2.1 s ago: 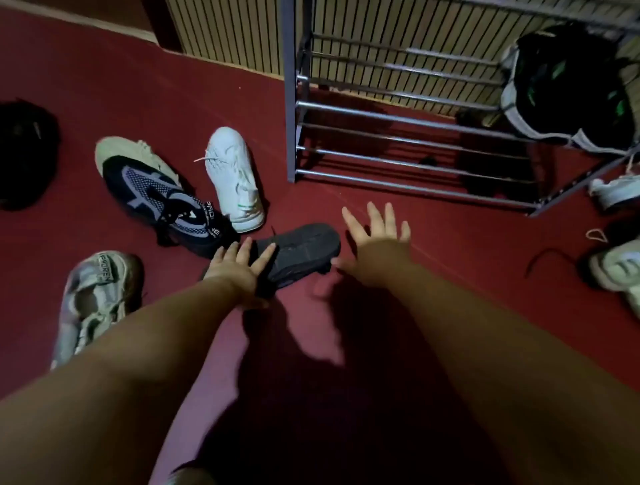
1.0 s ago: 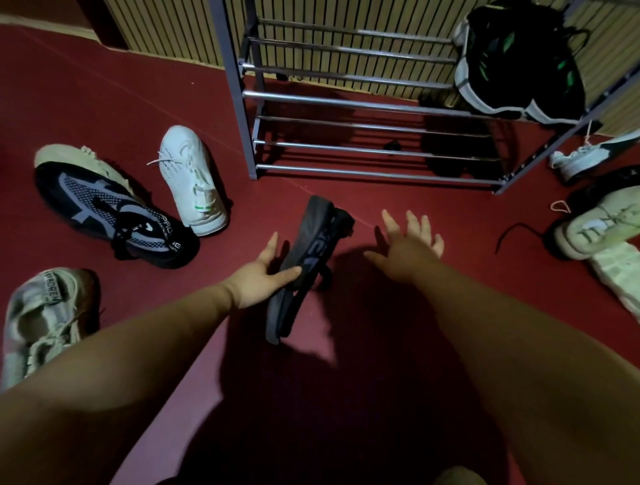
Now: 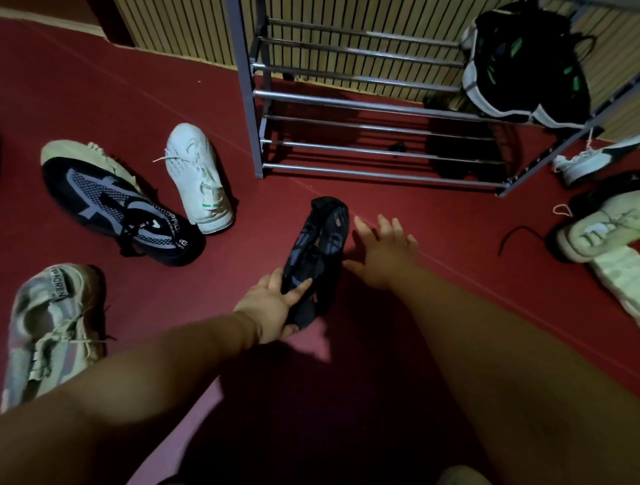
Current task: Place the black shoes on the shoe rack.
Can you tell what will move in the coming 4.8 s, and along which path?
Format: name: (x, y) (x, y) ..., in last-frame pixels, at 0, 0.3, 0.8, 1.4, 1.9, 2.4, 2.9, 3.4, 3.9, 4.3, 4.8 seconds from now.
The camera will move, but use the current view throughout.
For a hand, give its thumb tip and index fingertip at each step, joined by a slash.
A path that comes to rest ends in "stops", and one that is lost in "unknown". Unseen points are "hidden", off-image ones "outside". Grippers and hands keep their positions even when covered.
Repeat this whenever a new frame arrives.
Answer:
black shoe with orange marks: (314, 262) (302, 230) (302, 230) (302, 230) (302, 230) (302, 230) (302, 230) (302, 230) (302, 230) (302, 230) (322, 258)
black shoe with orange marks: (602, 192) (602, 192) (602, 192) (602, 192) (602, 192) (602, 192) (608, 198) (594, 223) (553, 232) (524, 253) (396, 258)
beige sneaker with neon green stripe: (603, 230) (603, 230) (603, 230) (603, 230) (616, 221) outside (638, 269) stops
left hand: (298, 325)/(308, 272) (336, 301)/(331, 243) (434, 267)/(427, 209) (543, 267)/(541, 208) (516, 257)/(502, 208) (514, 267)/(496, 214) (515, 265)/(496, 213) (514, 266)/(498, 212) (516, 268)/(499, 216) (441, 278)/(447, 234) (349, 321)/(308, 250)
right hand: (343, 259)/(357, 214) (378, 261)/(391, 216) (504, 257)/(537, 222) (586, 234)/(620, 204) (546, 229)/(554, 206) (600, 234)/(613, 207) (572, 216)/(583, 192) (571, 215)/(584, 213) (538, 242)/(565, 222) (498, 267)/(525, 243) (378, 296)/(392, 252)

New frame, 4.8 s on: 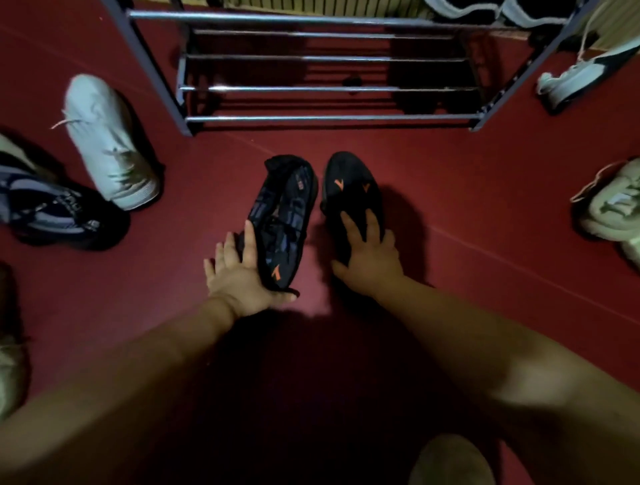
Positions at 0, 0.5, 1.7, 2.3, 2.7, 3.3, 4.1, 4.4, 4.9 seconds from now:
black shoe with orange marks: (283, 222) (290, 224) (312, 290) (409, 274) (433, 250) (432, 222) (450, 196) (497, 137) outside
black shoe with orange marks: (354, 215) (362, 214) (405, 217) (425, 196) (408, 194) (394, 194) (376, 175) (392, 120) outside
left hand: (299, 293)/(244, 217) (280, 297)/(238, 230) (281, 241)/(263, 206) (388, 238)/(404, 185) (370, 244)/(379, 214) (385, 264)/(376, 208) (373, 238)/(363, 183) (388, 221)/(377, 141) (527, 19)/outside
right hand: (333, 261)/(346, 209) (357, 260)/(381, 199) (351, 298)/(326, 241) (455, 257)/(429, 220) (440, 267)/(454, 227) (393, 277)/(433, 230) (428, 250)/(450, 220) (451, 215)/(490, 168) (582, 21)/outside

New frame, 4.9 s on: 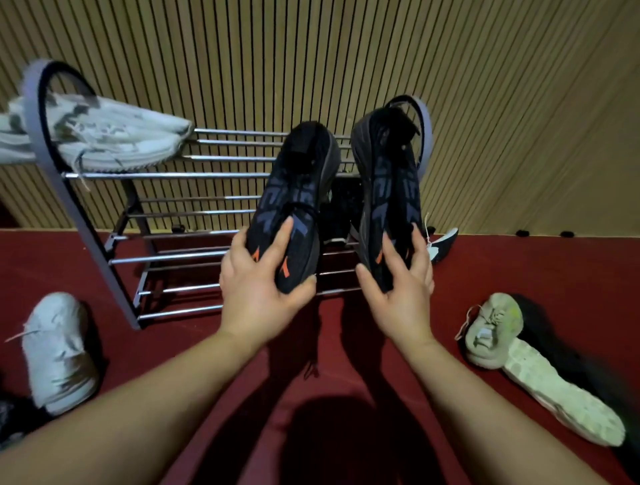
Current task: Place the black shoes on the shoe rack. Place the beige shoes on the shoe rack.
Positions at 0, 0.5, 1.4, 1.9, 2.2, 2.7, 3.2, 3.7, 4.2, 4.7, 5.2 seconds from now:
black shoe with orange marks: (388, 195) (373, 140) (381, 148) stops
black shoe with orange marks: (293, 200) (335, 135) (339, 149) (333, 149) stops
beige sneaker with neon green stripe: (493, 330) (493, 330) (493, 330) (493, 330) (493, 330) (493, 327) (451, 348) (327, 365) (242, 396) (220, 392) (204, 416)
left hand: (314, 278)/(285, 213) (369, 161)/(341, 137) (358, 173)/(331, 146) (373, 196)/(370, 155) (382, 332)/(379, 284) (397, 417)/(365, 356) (375, 419)/(365, 366) (241, 473)/(236, 409) (152, 483)/(117, 412) outside/(50, 451) outside
right hand: (355, 265)/(375, 232) (368, 159)/(377, 145) (381, 168)/(385, 155) (391, 217)/(419, 190) (421, 314)/(448, 291) (456, 340)/(494, 333) (429, 373)/(452, 368) (307, 421)/(335, 374) (261, 426)/(251, 374) (202, 428)/(207, 355) outside/(148, 446)

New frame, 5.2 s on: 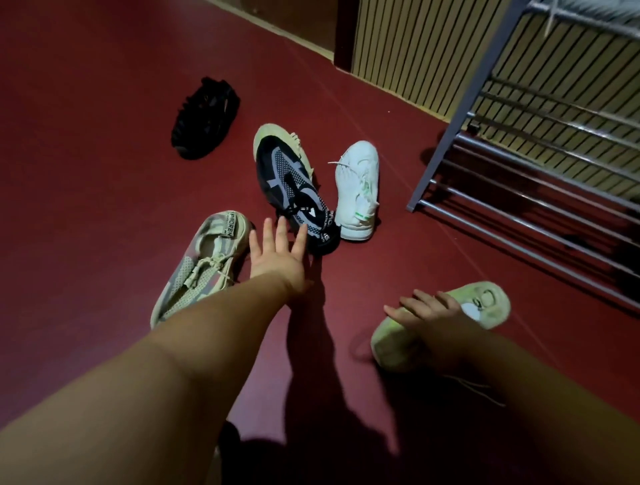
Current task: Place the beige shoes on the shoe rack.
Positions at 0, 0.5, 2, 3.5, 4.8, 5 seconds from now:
beige sneaker with neon green stripe: (440, 325) (420, 337) (420, 337) (420, 337) (450, 338) (449, 341)
beige sneaker with neon green stripe: (283, 143) (283, 143) (305, 200) (515, 301) (504, 383) (507, 384)
black and grey mesh sneaker: (295, 195) (296, 198) (246, 213) stops
left hand: (311, 276)/(302, 219) (301, 232)/(337, 202) (270, 231)/(249, 178) (418, 341)/(415, 270) (408, 412)/(446, 330) (413, 415)/(443, 333)
right hand: (419, 374)/(392, 311) (358, 249)/(349, 205) (307, 196)/(319, 183) (501, 326)/(560, 265) (508, 399)/(551, 361) (503, 391)/(554, 361)

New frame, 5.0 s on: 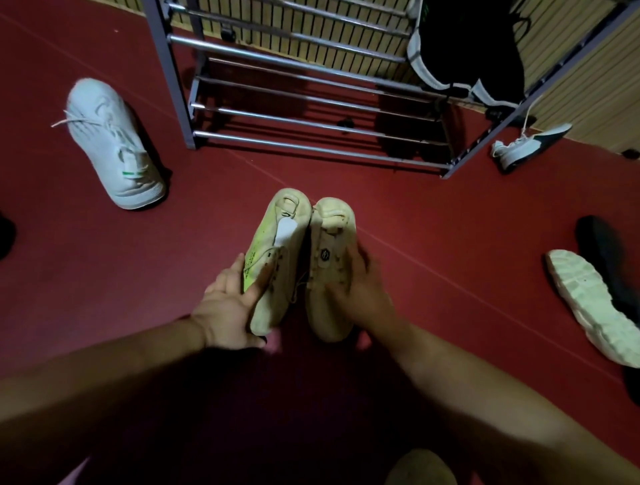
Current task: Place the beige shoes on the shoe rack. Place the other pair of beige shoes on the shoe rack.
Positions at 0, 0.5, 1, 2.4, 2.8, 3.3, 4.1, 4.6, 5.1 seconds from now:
beige sneaker with neon green stripe: (275, 260) (283, 240) (282, 235) outside outside outside outside hidden hidden
beige sneaker with neon green stripe: (331, 268) (348, 239) (349, 233) outside outside outside outside hidden hidden
beige sneaker with chunky sole: (595, 305) (595, 305) (595, 305) (595, 305) (595, 305) (595, 305) (595, 305) (595, 305) (607, 300)
left hand: (269, 340)/(265, 256) (298, 313)/(278, 239) (303, 295)/(279, 235) outside outside outside outside (434, 250)/(420, 199) (473, 287)/(444, 238)
right hand: (325, 277)/(350, 232) (337, 292)/(376, 251) (336, 282)/(373, 242) outside outside outside (459, 21)/outside (512, 246)/(546, 220) (558, 302)/(607, 282)

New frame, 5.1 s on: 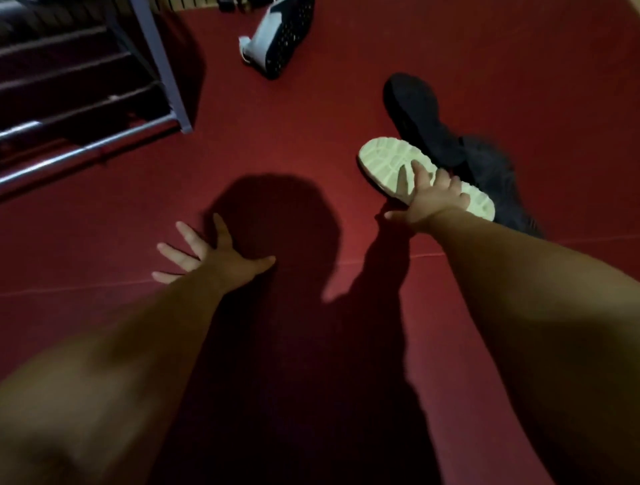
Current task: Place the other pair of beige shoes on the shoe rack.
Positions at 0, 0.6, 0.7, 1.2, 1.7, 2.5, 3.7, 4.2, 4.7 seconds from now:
beige sneaker with chunky sole: (425, 182) (391, 192) (381, 201) (138, 359) outside outside outside stops
left hand: (281, 261)/(222, 216) (285, 262)/(221, 214) (286, 264)/(225, 214) (120, 381)/(101, 311) outside outside outside outside unknown
right hand: (384, 213)/(420, 158) (350, 211)/(384, 178) (340, 216)/(375, 182) (204, 290)/(238, 238) outside (70, 310)/(83, 257) outside outside outside

